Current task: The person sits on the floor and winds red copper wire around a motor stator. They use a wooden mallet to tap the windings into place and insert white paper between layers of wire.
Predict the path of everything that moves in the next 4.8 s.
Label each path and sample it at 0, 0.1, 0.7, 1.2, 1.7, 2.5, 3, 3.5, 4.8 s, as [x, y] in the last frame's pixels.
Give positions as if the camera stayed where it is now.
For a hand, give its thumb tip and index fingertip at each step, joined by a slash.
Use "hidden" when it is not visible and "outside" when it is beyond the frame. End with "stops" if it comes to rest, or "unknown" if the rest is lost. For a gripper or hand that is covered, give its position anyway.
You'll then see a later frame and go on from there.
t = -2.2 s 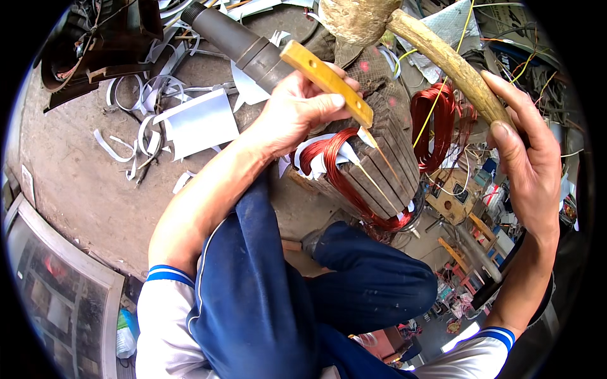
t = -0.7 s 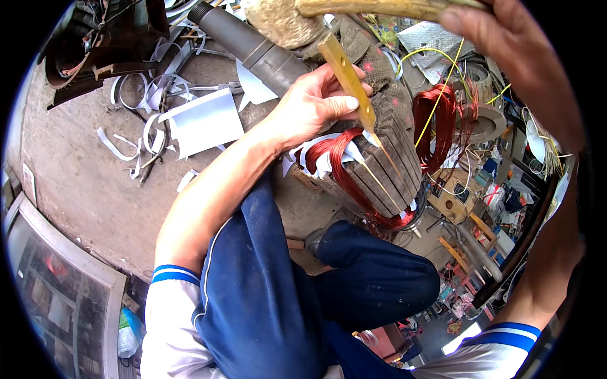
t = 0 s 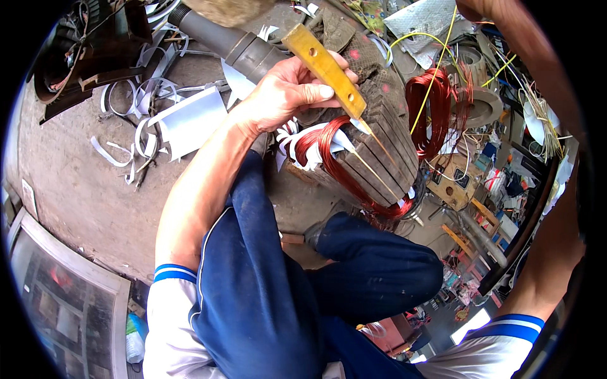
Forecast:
wooden mallet: [237, 8] [231, 13] outside outside [292, 1] outside [339, 10] [331, 13] [438, 214]
flat yellow block with two holes: [325, 70] [317, 68] [329, 75] [323, 72] [318, 75] [319, 79] [326, 86] [324, 88] [290, 80]
left hand: [332, 88]/[345, 62] [324, 86]/[337, 59] [336, 95]/[347, 71] [338, 90]/[345, 70] [330, 90]/[334, 69] [327, 94]/[331, 73] [334, 103]/[338, 80] [330, 105]/[334, 80] [292, 88]/[293, 62]
right hand: [462, 25]/outside [454, 18]/outside [449, 17]/outside [458, 11]/outside [405, 17]/outside [401, 73]/[383, 43] [423, 119]/[413, 84] [422, 110]/[413, 81] [439, 209]/[439, 206]

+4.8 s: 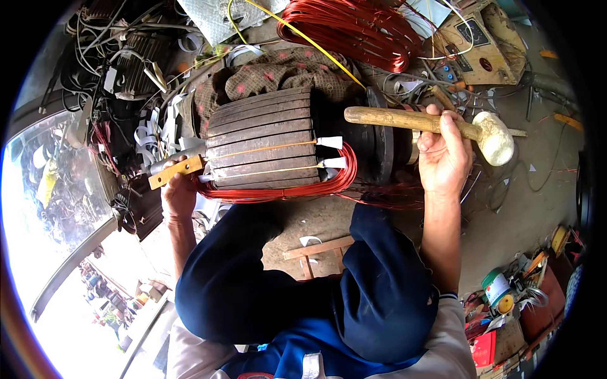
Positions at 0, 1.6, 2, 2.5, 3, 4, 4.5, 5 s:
wooden mallet: [453, 127] [103, 190] [126, 189] [104, 189] [121, 184] [240, 36] [458, 155] [462, 170]
flat yellow block with two holes: [176, 171] [184, 158] [186, 157] [187, 157] [189, 159] [163, 162] [375, 164] [368, 135]
left hand: [176, 175]/[173, 162] [190, 165]/[193, 150] [195, 164]/[192, 147] [195, 164]/[192, 146] [195, 165]/[194, 145] [168, 161]/[174, 151] [378, 174]/[373, 165] [379, 140]/[371, 136]
right hand: [446, 117]/[444, 112] [108, 187]/[108, 175] [131, 177]/[131, 165] [138, 184]/[137, 170] [145, 183]/[144, 169] [252, 99]/[255, 73] [436, 177]/[435, 162] [440, 194]/[438, 179]

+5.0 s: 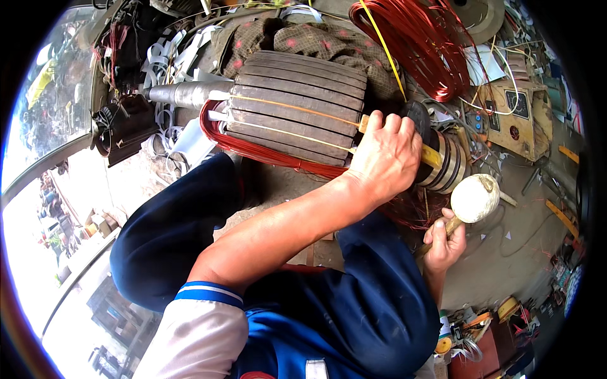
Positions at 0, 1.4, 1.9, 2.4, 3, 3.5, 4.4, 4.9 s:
wooden mallet: [467, 208] [426, 221] hidden hidden hidden hidden hidden hidden
flat yellow block with two holes: [403, 142] [144, 92] [187, 164] hidden hidden hidden hidden [195, 170]
red copper wire coil: [280, 158] [280, 158] [280, 158] [284, 160] [289, 158] [284, 156] [289, 145] [278, 155]
left hand: [412, 151]/[404, 145] [206, 69]/[194, 74] [203, 155]/[197, 151] [248, 148]/[247, 135] [248, 148]/[239, 134] [241, 143]/[230, 133] [245, 130]/[236, 120] [245, 89]/[243, 63]
right hand: [440, 222]/[442, 208] [406, 242]/[412, 237] [414, 254]/[421, 251] [367, 182]/[369, 163] [365, 178]/[369, 171] [346, 170]/[353, 164] [342, 160]/[351, 144] [340, 168]/[339, 142]

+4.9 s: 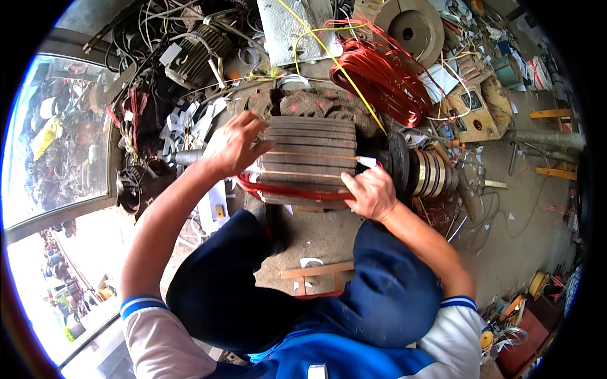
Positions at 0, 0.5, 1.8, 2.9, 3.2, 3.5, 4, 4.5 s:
slotted motor core with shaft: [306, 158] [306, 156] [313, 148] [311, 140] [309, 140] [302, 142] [315, 139] [319, 133]
red copper wire coil: [302, 193] [296, 204] [322, 137] [320, 124] [311, 122] [299, 114] [304, 97] [256, 123]
brown cloth with pink spots: [303, 102] [317, 111] [275, 89] stops
left hand: [270, 146]/[265, 127] [307, 118]/[305, 103] [299, 167]/[306, 124] [301, 157]/[303, 114] [274, 139]/[265, 119] [257, 120]/[248, 115] [272, 113]/[264, 109] [235, 128]/[232, 104]
right hand: [347, 197]/[344, 175] [343, 196]/[343, 178] [344, 143]/[346, 125] [349, 130]/[349, 113] [350, 132]/[351, 113] [340, 127]/[347, 119] [349, 108]/[362, 111] [255, 133]/[263, 120]

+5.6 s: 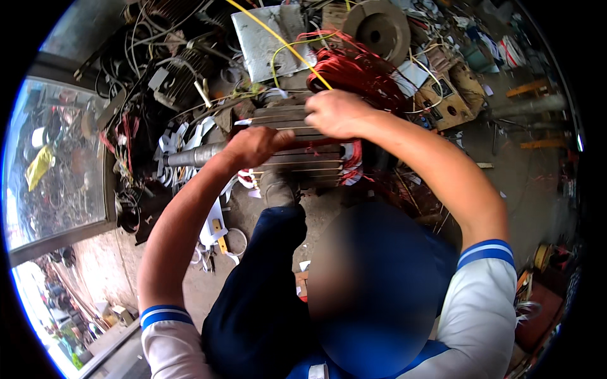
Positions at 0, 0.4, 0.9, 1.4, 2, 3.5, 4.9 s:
slotted motor core with shaft: [299, 147] [294, 144] [295, 133] [297, 147] [294, 147] stops
red copper wire coil: [308, 150] [277, 137] [277, 157] [298, 149] [295, 144] [289, 144] [286, 143]
left hand: [291, 137]/[278, 144] [343, 131]/[344, 129] [350, 146]/[337, 150] [274, 160]/[260, 154] [275, 154]/[255, 147] [318, 163]/[311, 154] [308, 146]/[306, 146]
right hand: [309, 118]/[315, 114] [351, 102]/[340, 102] [333, 105]/[328, 102] [334, 152]/[340, 141] [334, 149]/[341, 141] [340, 150]/[332, 142] [357, 152]/[354, 148]

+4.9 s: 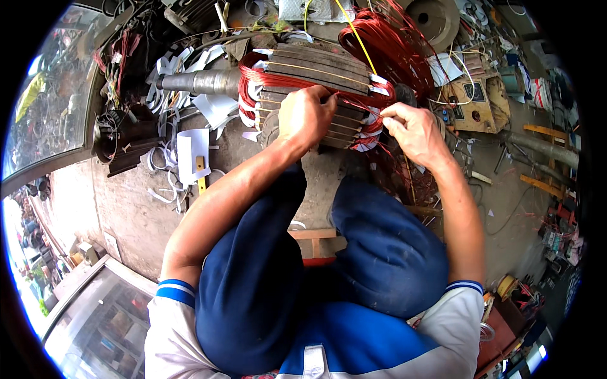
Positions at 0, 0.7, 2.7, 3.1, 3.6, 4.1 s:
short red tie wire: [353, 102] [345, 102] [339, 119] [341, 120] [338, 107] [338, 126]
left hand: [335, 96]/[330, 95] [333, 98]/[327, 97] [328, 113]/[330, 113] [328, 109]/[333, 110] [322, 108]/[323, 99] [333, 118]/[341, 117]
right hand: [387, 119]/[384, 114] [367, 109]/[369, 108] [360, 147]/[360, 141] [359, 154]/[353, 144] [345, 118]/[350, 108] [349, 108]/[351, 107]

